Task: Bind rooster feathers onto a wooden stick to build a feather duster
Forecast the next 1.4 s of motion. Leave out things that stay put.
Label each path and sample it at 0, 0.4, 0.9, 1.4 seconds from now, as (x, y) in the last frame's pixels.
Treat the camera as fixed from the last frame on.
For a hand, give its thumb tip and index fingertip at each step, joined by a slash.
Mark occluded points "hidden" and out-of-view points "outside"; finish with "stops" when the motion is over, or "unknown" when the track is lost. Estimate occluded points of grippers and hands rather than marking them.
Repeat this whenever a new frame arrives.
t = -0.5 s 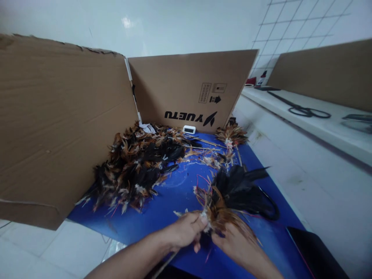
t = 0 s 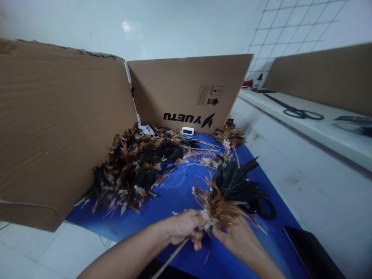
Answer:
wooden stick with brown and black feathers (partly made duster): (221, 201) (220, 202) (214, 198) (218, 203)
left hand: (212, 216)/(209, 228) (211, 214)/(208, 226) (205, 208)/(203, 222) (203, 217)/(203, 221)
right hand: (212, 220)/(206, 216) (214, 220)/(209, 219) (214, 226)/(221, 237) (207, 217)/(203, 218)

